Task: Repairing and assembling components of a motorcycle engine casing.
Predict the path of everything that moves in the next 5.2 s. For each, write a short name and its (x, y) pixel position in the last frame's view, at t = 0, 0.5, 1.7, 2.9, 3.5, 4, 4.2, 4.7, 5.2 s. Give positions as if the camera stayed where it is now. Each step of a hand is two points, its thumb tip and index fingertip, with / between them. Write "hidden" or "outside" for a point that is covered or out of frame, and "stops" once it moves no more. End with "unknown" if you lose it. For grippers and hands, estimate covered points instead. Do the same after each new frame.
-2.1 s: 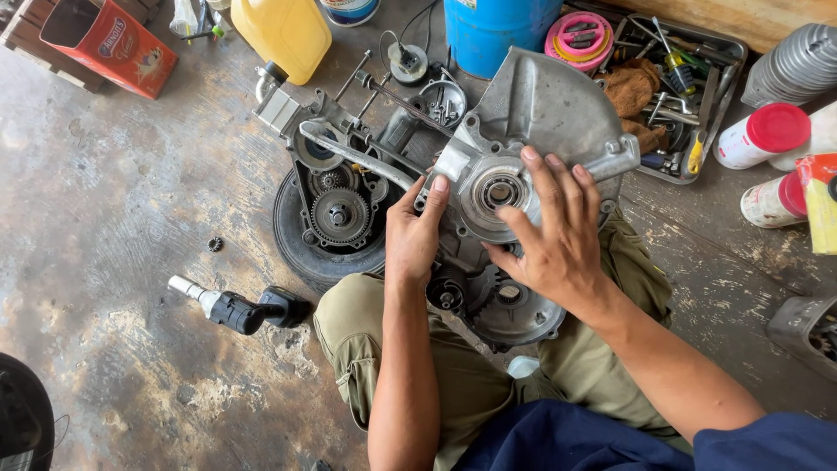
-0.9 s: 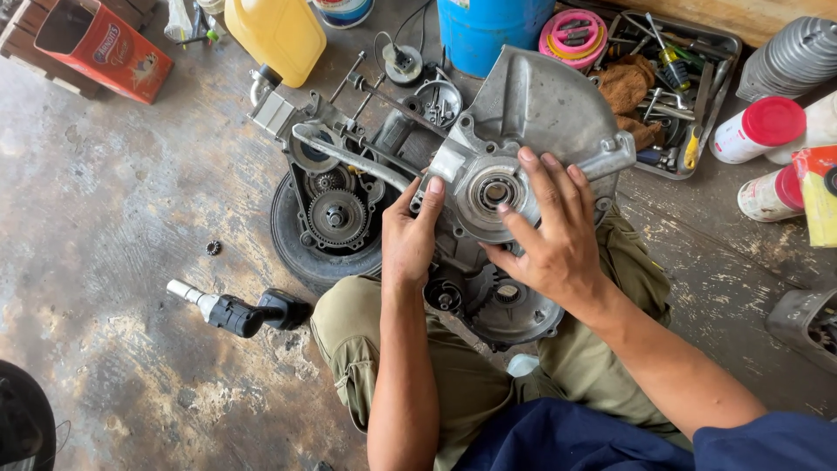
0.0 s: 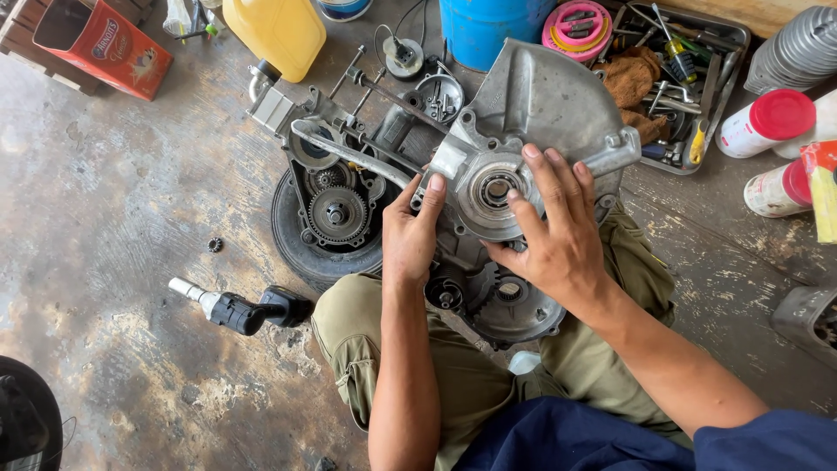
silver engine crankcase half: (511, 187) (511, 187) (512, 186) (516, 185) (528, 182) (527, 174) (542, 166) (548, 170) (550, 174)
left hand: (440, 181)/(434, 171) (440, 182)/(432, 171) (399, 178)/(435, 171) (448, 179)/(437, 166) (455, 181)/(443, 167) (460, 168)/(450, 156) (473, 162)/(464, 152) (485, 158)/(473, 151) (484, 156)/(472, 151)
right hand: (486, 234)/(512, 196) (492, 238)/(502, 198) (491, 238)/(497, 197) (482, 229)/(499, 192) (491, 230)/(503, 186) (490, 223)/(502, 184) (502, 214)/(517, 175) (510, 212)/(535, 158) (551, 204)/(569, 169)

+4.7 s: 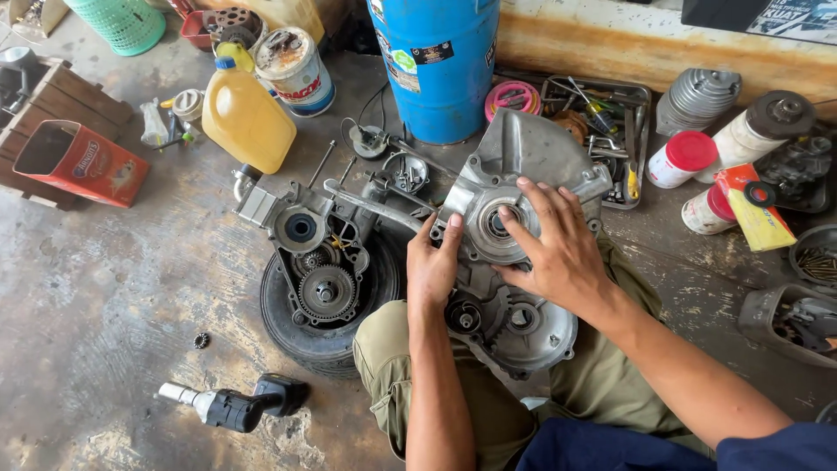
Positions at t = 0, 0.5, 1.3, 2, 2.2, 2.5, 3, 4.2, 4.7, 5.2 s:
silver engine crankcase half: (515, 222) (517, 225) (525, 225) (536, 216) (536, 213) (537, 215) (533, 221) stops
left hand: (459, 218)/(447, 213) (458, 216)/(447, 213) (465, 223)/(447, 214) (454, 215)/(460, 193) (483, 214)/(461, 198) (503, 220)/(460, 199) (518, 238)/(457, 203) (504, 246)/(465, 202) (516, 242)/(459, 207) (513, 247)/(460, 207)
right hand: (489, 262)/(502, 213) (523, 250)/(533, 219) (581, 208)/(605, 170) (588, 248)/(647, 172) (578, 243)/(638, 172) (576, 241)/(633, 170) (567, 244)/(626, 177) (576, 251)/(639, 191) (571, 245)/(628, 186) (572, 248)/(629, 189)

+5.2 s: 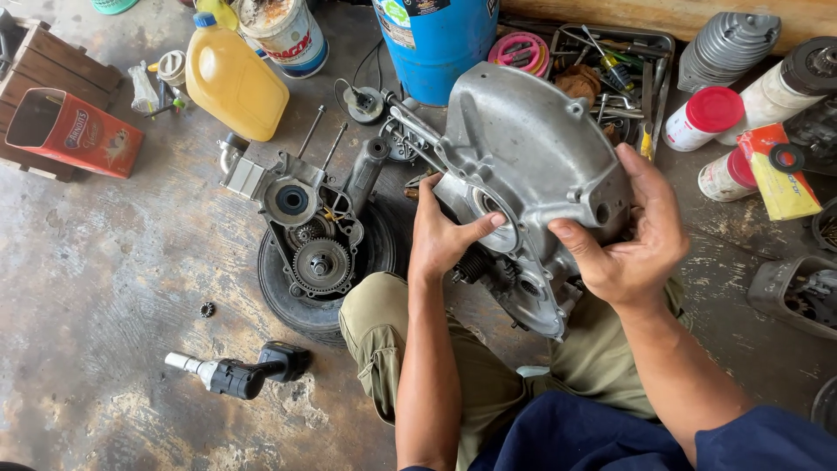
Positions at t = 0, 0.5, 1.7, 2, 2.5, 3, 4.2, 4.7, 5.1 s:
silver engine crankcase half: (523, 196) (526, 198) (528, 198) (526, 199) (525, 200) (521, 202) (516, 210) stops
left hand: (501, 219)/(446, 178) (489, 225)/(449, 177) (481, 204)/(444, 177) (502, 225)/(445, 181) (481, 209)/(446, 179) (501, 215)/(441, 182) (482, 218)/(434, 186) (503, 219)/(432, 187) (490, 206)/(435, 182)
right hand: (559, 222)/(622, 154) (562, 222)/(627, 154) (568, 222)/(629, 155) (575, 217)/(633, 151) (577, 219)/(635, 154) (576, 223)/(632, 158) (590, 206)/(627, 159) (580, 192)/(606, 149) (602, 207)/(625, 161)

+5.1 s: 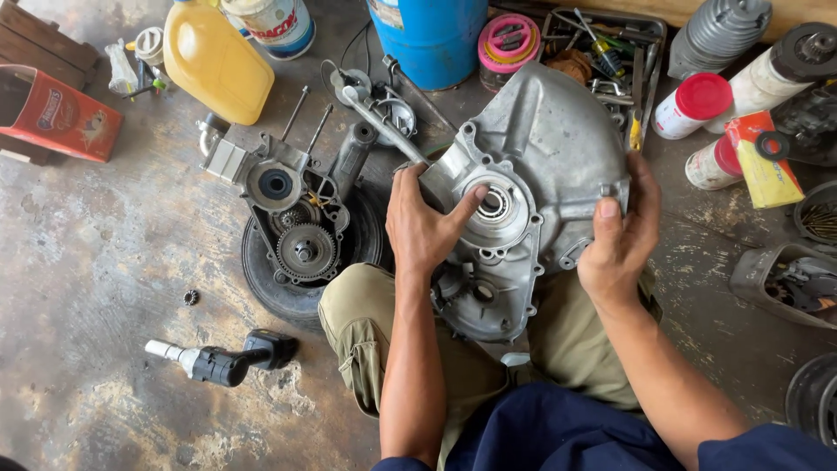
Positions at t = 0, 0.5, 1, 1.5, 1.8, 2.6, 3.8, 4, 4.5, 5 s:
left hand: (488, 195)/(430, 168) (478, 203)/(417, 174) (495, 216)/(424, 174) (498, 203)/(424, 172) (489, 215)/(426, 169) (496, 200)/(430, 172) (466, 187)/(446, 170) stops
right hand: (607, 200)/(633, 152) (579, 191)/(604, 141) (592, 193)/(614, 144) (598, 196)/(618, 147) (598, 194)/(615, 145) (590, 188)/(615, 141) (495, 231)/(507, 192) (491, 232)/(504, 191) (496, 234)/(498, 207) (497, 233)/(504, 214)

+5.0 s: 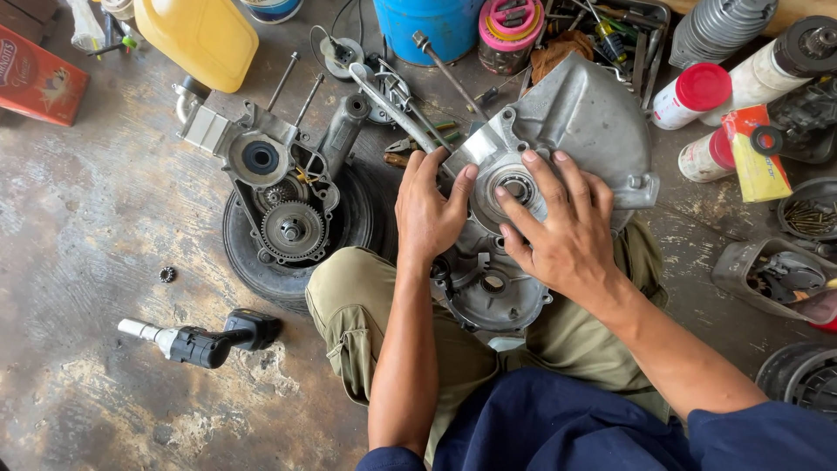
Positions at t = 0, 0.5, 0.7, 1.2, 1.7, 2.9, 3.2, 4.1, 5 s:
silver engine crankcase half: (530, 191) (530, 190) (529, 190) (528, 190) (528, 191) (530, 196) (537, 199) (528, 263) (526, 263)
left hand: (475, 170)/(451, 154) (474, 170)/(449, 154) (474, 169)/(449, 156) (473, 169)/(447, 156) (473, 169)/(449, 157) (478, 176)/(449, 158) (477, 177)/(444, 157) (469, 177)/(471, 186) (470, 181)/(468, 190)
right hand: (502, 219)/(510, 199) (502, 217)/(504, 196) (502, 218)/(513, 198) (502, 219)/(510, 199) (501, 220)/(500, 198) (535, 214)/(563, 176) (594, 179)/(665, 127) (546, 94)/(494, 77) (585, 36)/(552, 30)

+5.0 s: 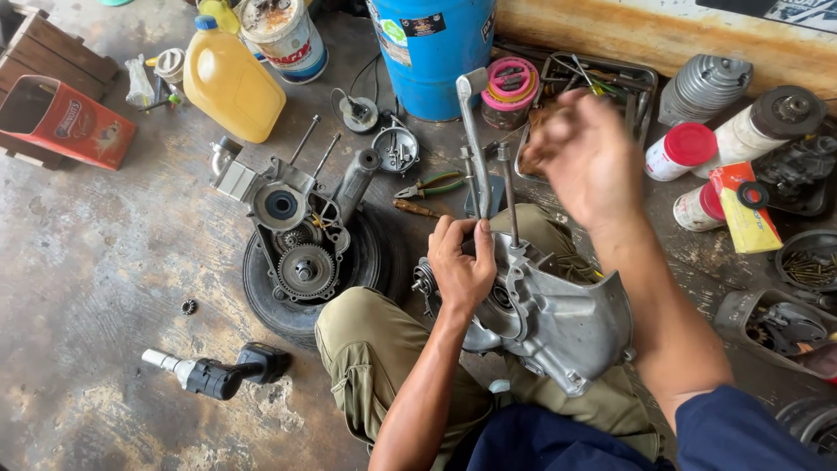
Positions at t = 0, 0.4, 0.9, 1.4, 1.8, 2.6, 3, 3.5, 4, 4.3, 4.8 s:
silver engine crankcase half: (536, 298) (534, 301) (533, 300) (532, 301) (535, 304) (535, 306) (529, 302) (527, 310) (533, 297) (535, 275) (523, 245)
left hand: (484, 222)/(482, 230) (487, 222)/(485, 232) (485, 219)/(483, 230) (484, 222)/(483, 232) (487, 224)/(485, 233) (484, 233)/(478, 208) (477, 224)/(483, 219) (441, 230)/(467, 209) (397, 218)/(427, 206) (418, 216)/(450, 214) (419, 236)/(449, 241)
right hand: (584, 103)/(556, 98) (506, 124)/(485, 114) (518, 115)/(489, 115) (536, 146)/(504, 153) (534, 244)/(513, 243) (581, 206)/(530, 196) (567, 359)/(562, 266) (552, 365)/(547, 309) (611, 352)/(608, 305) (615, 301)/(606, 260) (596, 195)/(561, 163)

